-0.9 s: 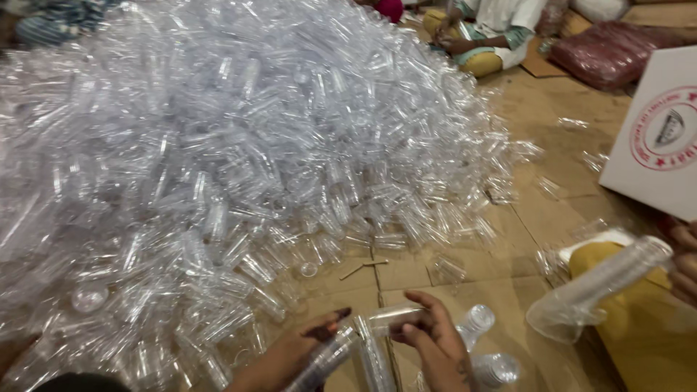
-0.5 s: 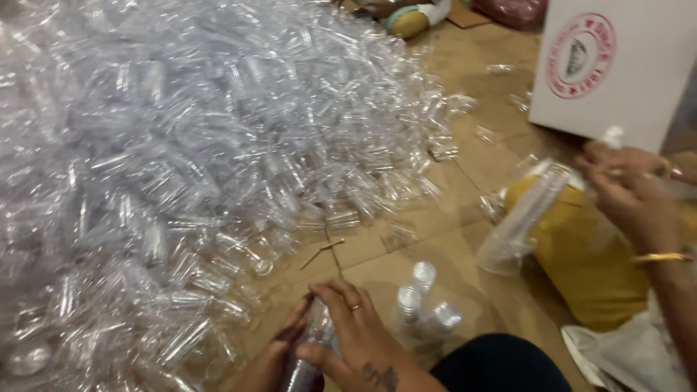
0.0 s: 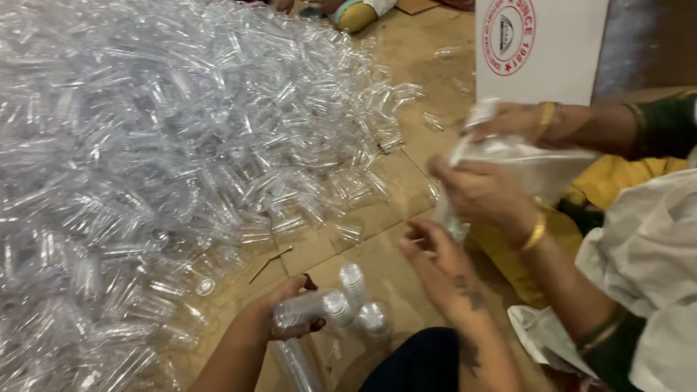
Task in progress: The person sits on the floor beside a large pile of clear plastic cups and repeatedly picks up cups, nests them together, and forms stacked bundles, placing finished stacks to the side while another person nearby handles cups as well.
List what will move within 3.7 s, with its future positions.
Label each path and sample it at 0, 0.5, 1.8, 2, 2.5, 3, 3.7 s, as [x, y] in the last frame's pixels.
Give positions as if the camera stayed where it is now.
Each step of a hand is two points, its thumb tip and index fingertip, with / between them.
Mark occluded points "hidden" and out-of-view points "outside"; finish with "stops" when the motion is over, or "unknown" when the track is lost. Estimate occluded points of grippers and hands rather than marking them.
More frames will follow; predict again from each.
stack of clear plastic cups: [302, 311] [320, 282] [328, 288] stops
clear plastic cup: hidden hidden hidden [143, 336] outside [144, 378] [99, 366]
clear plastic cup: hidden hidden hidden outside [208, 391] [132, 357] hidden
left hand: [314, 285]/[328, 304] [323, 271]/[332, 298] [190, 341]/[168, 331] [136, 328]/[143, 315] [42, 378]/[65, 355] [134, 358]/[148, 335] [95, 355]/[97, 346]
right hand: [402, 245]/[408, 225] [381, 244]/[388, 233] [400, 224]/[405, 208] [398, 244]/[401, 236] outside [161, 335]/[153, 333] [297, 282]/[298, 284]

